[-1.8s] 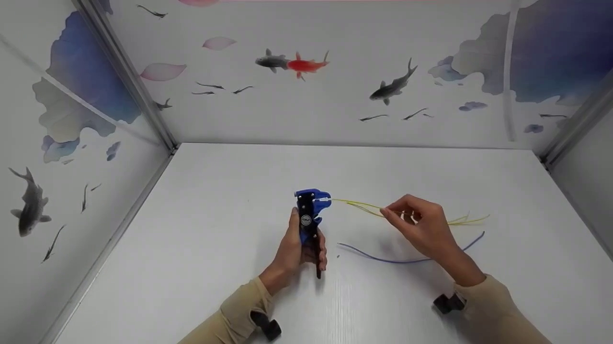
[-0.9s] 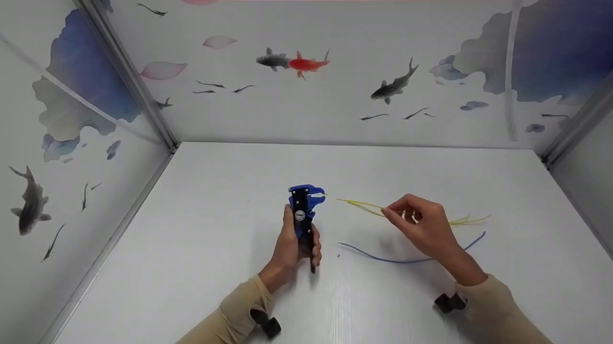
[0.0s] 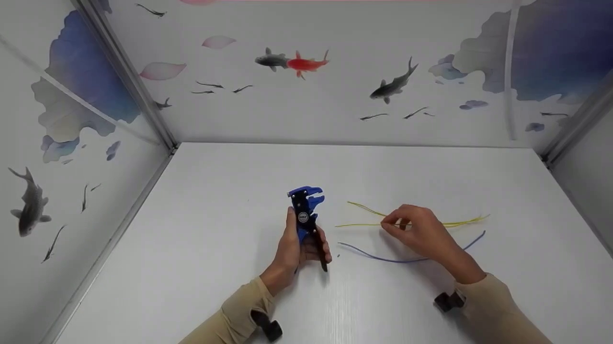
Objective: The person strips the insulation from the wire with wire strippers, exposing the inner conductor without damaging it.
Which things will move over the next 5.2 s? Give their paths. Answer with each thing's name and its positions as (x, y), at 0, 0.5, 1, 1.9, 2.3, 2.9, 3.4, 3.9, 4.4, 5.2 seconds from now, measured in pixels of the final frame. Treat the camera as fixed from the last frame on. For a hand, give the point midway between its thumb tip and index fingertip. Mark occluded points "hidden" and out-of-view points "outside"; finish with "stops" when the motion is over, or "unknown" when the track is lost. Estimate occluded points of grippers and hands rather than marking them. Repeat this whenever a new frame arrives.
blue and black wire stripper: (305, 224) (306, 224) (308, 225) (316, 230) stops
yellow wire: (410, 226) (417, 238) (420, 239) stops
yellow wire: (418, 222) (418, 222) (418, 222) (417, 224) (418, 222) (424, 208) (412, 206) (406, 206) (400, 210) (398, 212)
left hand: (313, 225) (314, 225) (316, 226) (324, 231) stops
right hand: (387, 227) (389, 236) (388, 228) (395, 225) (399, 220) (401, 203) (391, 205) (391, 207) (387, 210) (385, 213)

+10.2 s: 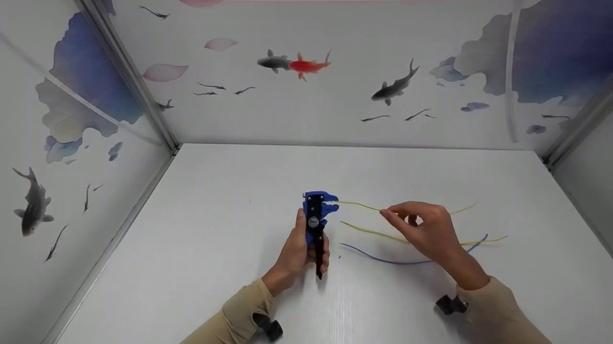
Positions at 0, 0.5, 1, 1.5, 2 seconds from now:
yellow wire: (407, 213) (406, 214) (408, 211) (414, 219) (418, 223)

